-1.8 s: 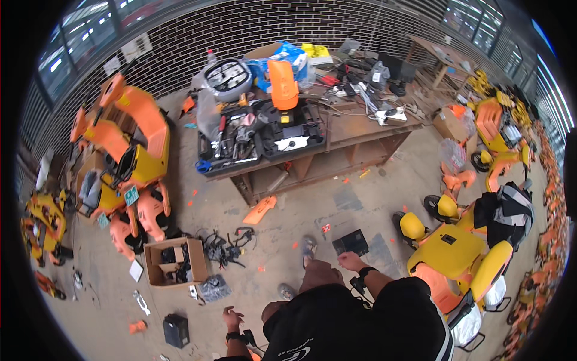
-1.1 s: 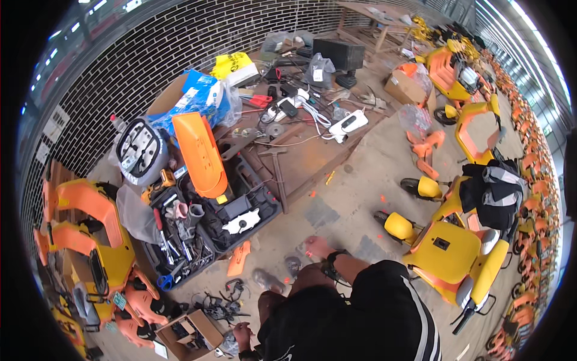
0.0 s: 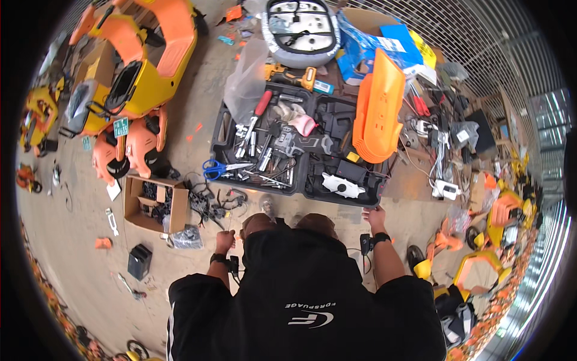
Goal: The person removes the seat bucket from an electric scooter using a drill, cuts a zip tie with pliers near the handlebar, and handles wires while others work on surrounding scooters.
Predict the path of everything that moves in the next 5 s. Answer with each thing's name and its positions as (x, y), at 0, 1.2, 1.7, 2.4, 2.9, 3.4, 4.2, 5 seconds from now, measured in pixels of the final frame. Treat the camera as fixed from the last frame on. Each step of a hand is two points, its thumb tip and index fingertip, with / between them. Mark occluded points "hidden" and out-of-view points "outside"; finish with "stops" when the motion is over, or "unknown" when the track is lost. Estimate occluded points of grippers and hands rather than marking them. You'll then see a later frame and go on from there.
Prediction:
thin zip tie: hidden hidden hidden hidden (224, 229) (229, 244) (236, 253) (228, 261)
left hand: (235, 232)/(236, 240) (232, 233)/(233, 240) (234, 232)/(235, 239) (231, 237)/(232, 243) (229, 238)/(232, 244) (240, 252)/(244, 255) (247, 260)/(251, 262) (240, 267)/(243, 268)
right hand: (372, 209)/(371, 204) (378, 210)/(387, 206) (359, 223)/(356, 226) (298, 178)/(297, 175) (305, 189)/(304, 187) (297, 184)/(294, 183) (278, 188)/(275, 186) (219, 177)/(216, 165)

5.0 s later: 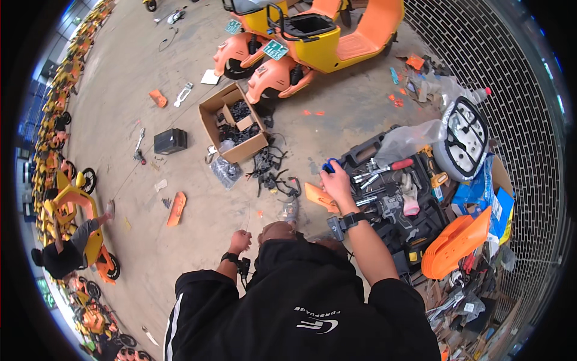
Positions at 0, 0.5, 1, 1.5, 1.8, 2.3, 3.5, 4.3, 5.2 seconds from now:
thin zip tie: (248, 222) hidden hidden hidden hidden hidden hidden (165, 321) (148, 312)
left hand: (251, 235)/(251, 238) (244, 241)/(247, 244) (245, 262)/(249, 263) (256, 292)/(259, 292) (250, 289)/(253, 288) (243, 288)/(246, 287) (160, 323)/(160, 319) (160, 323)/(160, 316) (206, 341)/(209, 339)
right hand: (326, 173)/(331, 162) (324, 168)/(332, 160) (329, 158)/(338, 149) (331, 153)/(341, 146) (330, 153)/(342, 144) (333, 153)/(343, 146) (294, 230)/(291, 227) (161, 308)/(164, 309) (142, 286)/(142, 283)

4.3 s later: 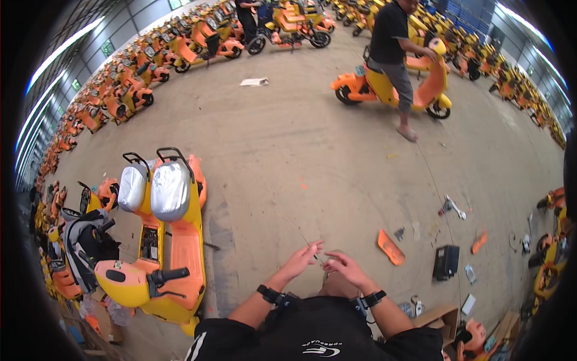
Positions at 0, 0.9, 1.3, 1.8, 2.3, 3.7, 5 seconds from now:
thin zip tie: (312, 251) (301, 145) (298, 124) hidden hidden (260, 13) (258, 16)
left hand: (314, 246)/(321, 243) (233, 204)/(234, 208) (202, 126)/(201, 128) (224, 115)/(224, 118) (224, 86)/(224, 88) (230, 54)/(230, 55) (241, 33)/(242, 33)
right hand: (335, 262)/(329, 257) (335, 158)/(338, 160) (303, 125)/(303, 130) (285, 77)/(285, 79) (287, 71)/(286, 72) (258, 14)/(258, 15) (259, 16)/(258, 17)

